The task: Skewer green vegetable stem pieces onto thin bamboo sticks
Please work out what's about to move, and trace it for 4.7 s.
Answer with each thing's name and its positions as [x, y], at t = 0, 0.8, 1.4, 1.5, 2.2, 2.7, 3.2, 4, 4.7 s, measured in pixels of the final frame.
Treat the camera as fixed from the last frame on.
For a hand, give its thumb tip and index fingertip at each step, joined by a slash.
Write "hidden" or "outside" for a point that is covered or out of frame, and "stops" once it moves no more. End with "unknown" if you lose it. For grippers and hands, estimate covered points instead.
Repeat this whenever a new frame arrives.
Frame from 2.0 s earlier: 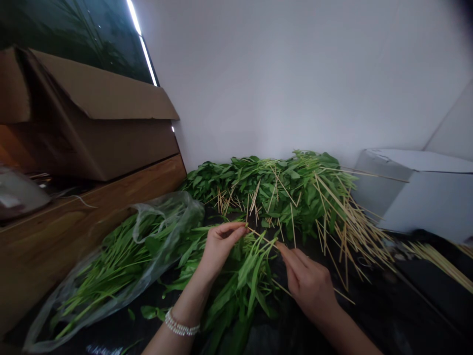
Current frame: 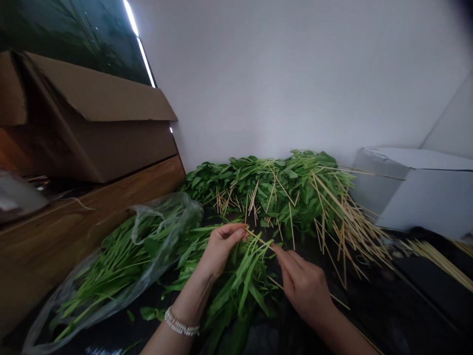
bamboo skewer threaded with leafy greens: [256, 253] [256, 254] [256, 253] [256, 253] [256, 255] [256, 255] [257, 258] [278, 244] [269, 250]
leafy green stem: [231, 228] [230, 227] [229, 228] [229, 228] [234, 237] [236, 238] [242, 247] hidden hidden
left hand: [247, 231]/[248, 227] [245, 228]/[243, 224] [245, 229]/[245, 226] [245, 229]/[245, 227] [248, 233]/[247, 231] [249, 234]/[250, 232] [258, 241]/[258, 243] [238, 244]/[240, 244] [244, 237]/[247, 238]
right hand: [285, 261]/[272, 245] [286, 261]/[273, 245] [285, 261]/[272, 244] [286, 261]/[272, 245] [286, 265]/[271, 247] [286, 266]/[272, 248] [283, 263]/[269, 246] [301, 248]/[292, 239] [293, 252]/[283, 243]

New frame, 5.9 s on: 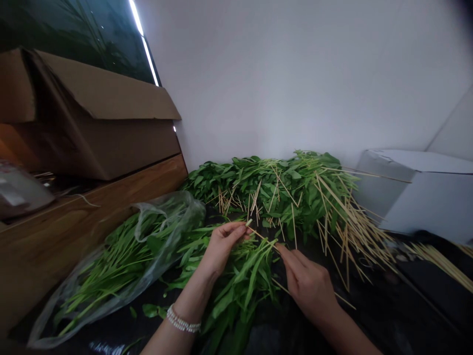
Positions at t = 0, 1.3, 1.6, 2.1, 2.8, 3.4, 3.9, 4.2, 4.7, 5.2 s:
bamboo skewer threaded with leafy greens: [264, 253] [266, 251] [288, 247] [274, 251] [262, 254] [261, 254] [260, 256] [260, 257] [262, 255] [288, 247]
leafy green stem: [236, 230] [251, 252] hidden hidden hidden hidden hidden hidden hidden hidden
leafy green stem: hidden hidden hidden [223, 223] [226, 225] [226, 226] [227, 226] [229, 227] [233, 227] hidden
left hand: [247, 228]/[248, 226] [248, 229]/[252, 231] [238, 229]/[243, 227] [235, 227]/[238, 224] [248, 230]/[249, 226] [249, 232]/[252, 228] [248, 234]/[251, 233] [253, 238]/[255, 238] [256, 239]/[260, 238] [240, 233]/[247, 229]
right hand: [290, 261]/[277, 245] [294, 258]/[280, 244] [305, 251]/[295, 240] [300, 255]/[288, 243] [290, 261]/[277, 247] [288, 262]/[276, 248] [287, 263]/[275, 249] [287, 264]/[274, 250] [288, 260]/[276, 248] [307, 246]/[299, 243]

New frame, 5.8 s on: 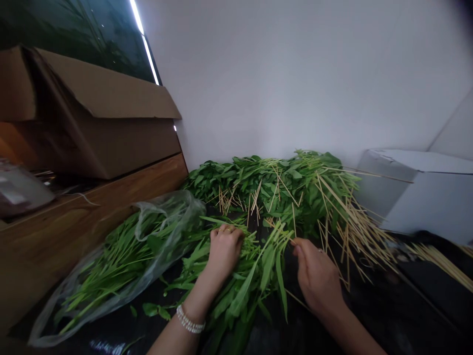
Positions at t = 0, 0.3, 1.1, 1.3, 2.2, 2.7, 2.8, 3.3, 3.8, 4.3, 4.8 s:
bamboo skewer threaded with leafy greens: [275, 248] [271, 249] [260, 253] [260, 254] [257, 256] [257, 256] [253, 249] [267, 195] [274, 196] [262, 167] [257, 166]
left hand: [241, 239]/[244, 239] [240, 224]/[241, 216] [248, 226]/[248, 222] [250, 229]/[251, 227] [253, 236]/[253, 237] [264, 251]/[263, 241] [258, 241]/[255, 235] [233, 218]/[236, 211] [258, 253]/[250, 219] [256, 254]/[258, 234] [256, 254]/[258, 234]
right hand: [301, 250]/[292, 245] [297, 253]/[287, 245] [290, 262]/[276, 247] [290, 262]/[275, 248] [288, 265]/[273, 251] [284, 262]/[272, 249] [285, 259]/[274, 246] [307, 242]/[299, 238] [321, 229]/[314, 229] [301, 181]/[294, 173] [274, 176]/[272, 171]

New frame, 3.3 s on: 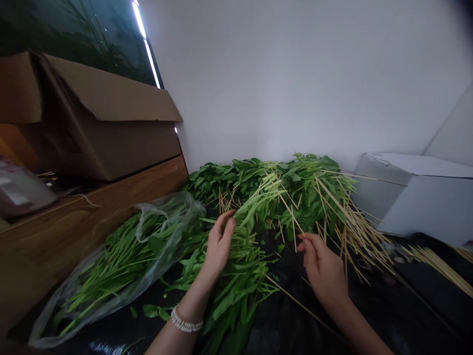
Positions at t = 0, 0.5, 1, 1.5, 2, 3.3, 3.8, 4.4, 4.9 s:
bamboo skewer threaded with leafy greens: [268, 197] [274, 198] [263, 170] [257, 169] [260, 168] [264, 173] stops
thin bamboo stick: hidden [318, 294] [318, 294] [318, 294] [318, 294] [336, 312] [332, 312] [327, 311] [337, 310]
slender green leaf stem: hidden hidden hidden hidden hidden hidden hidden [232, 242] [224, 228]
left hand: [234, 219]/[236, 213] [258, 254]/[250, 221] [256, 256]/[258, 235] [256, 255]/[258, 236] [256, 255]/[259, 239] [234, 229]/[238, 231] [234, 237]/[237, 237] [245, 249]/[246, 250] [230, 220]/[229, 218]
right hand: [306, 243]/[299, 239] [319, 231]/[313, 230] [300, 184]/[293, 175] [273, 179]/[272, 173] [270, 187]/[270, 183] [314, 280]/[313, 287] [311, 278]/[311, 281] [308, 271]/[302, 257] [310, 273]/[301, 267]

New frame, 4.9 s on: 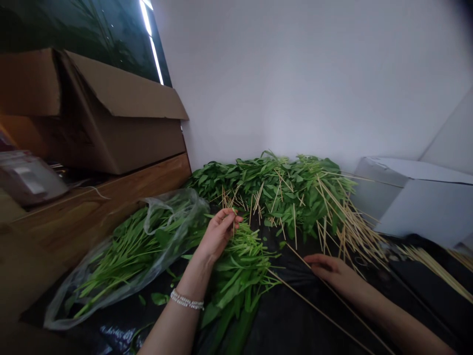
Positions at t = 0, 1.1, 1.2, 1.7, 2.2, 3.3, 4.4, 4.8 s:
thin bamboo stick: [336, 296] [327, 273] [321, 272] [319, 264] [316, 236] [334, 226] [339, 280] [315, 262]
thin bamboo stick: [317, 310] [317, 310] [317, 310] [317, 310] [317, 310] [317, 310] [368, 286] [339, 273]
slender green leaf stem: [231, 222] [237, 227] [237, 227] [234, 224] [258, 216] [267, 189] hidden hidden
green stem with pale cut end: hidden hidden hidden hidden hidden [221, 219] [239, 225] [238, 224]
left hand: [237, 215]/[235, 214] [251, 225]/[252, 224] [250, 224]/[252, 224] [244, 220]/[245, 219] [241, 219]/[240, 219] [234, 217]/[242, 219] [253, 229]/[257, 222] [249, 225]/[254, 221]
right hand: [310, 267]/[301, 262] [290, 254]/[286, 256] [285, 265]/[276, 256] [283, 251]/[282, 255] [279, 217]/[277, 218] [306, 204]/[306, 205] [315, 268]/[316, 277] [284, 237]/[283, 239]

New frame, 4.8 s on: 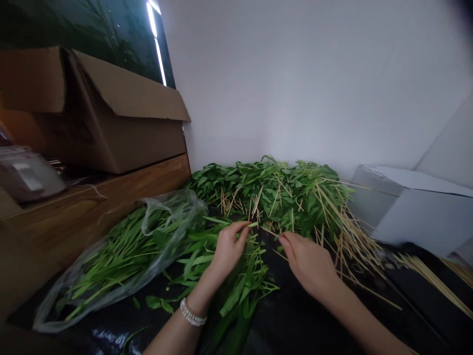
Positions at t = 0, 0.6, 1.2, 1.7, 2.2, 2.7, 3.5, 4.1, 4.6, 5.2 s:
thin bamboo stick: [314, 267] [299, 278] [299, 279] [299, 278] [299, 280] [298, 281] [285, 258] [286, 253] [281, 246] [276, 250]
thin bamboo stick: [338, 279] [345, 297] [345, 297] [345, 297] [345, 297] [345, 297] [345, 297] hidden hidden hidden
green stem with pale cut end: [238, 227] [243, 226] [245, 228] [245, 229] [247, 233] [248, 234] [244, 232] [235, 227] [232, 224] [241, 227]
left hand: [249, 228]/[254, 224] [253, 228]/[255, 223] [255, 229]/[257, 225] [256, 231]/[258, 227] [257, 235]/[258, 233] [257, 236]/[258, 234] [251, 230]/[251, 229] [243, 223]/[243, 222] [241, 221]/[240, 220] [246, 225]/[247, 222]
right hand: [284, 241]/[283, 244] [279, 258]/[268, 242] [277, 253]/[268, 243] [279, 254]/[270, 242] [278, 254]/[271, 243] [279, 256]/[270, 242] [309, 236]/[301, 233] [379, 321]/[367, 324] [352, 285]/[346, 290] [270, 250]/[266, 245]

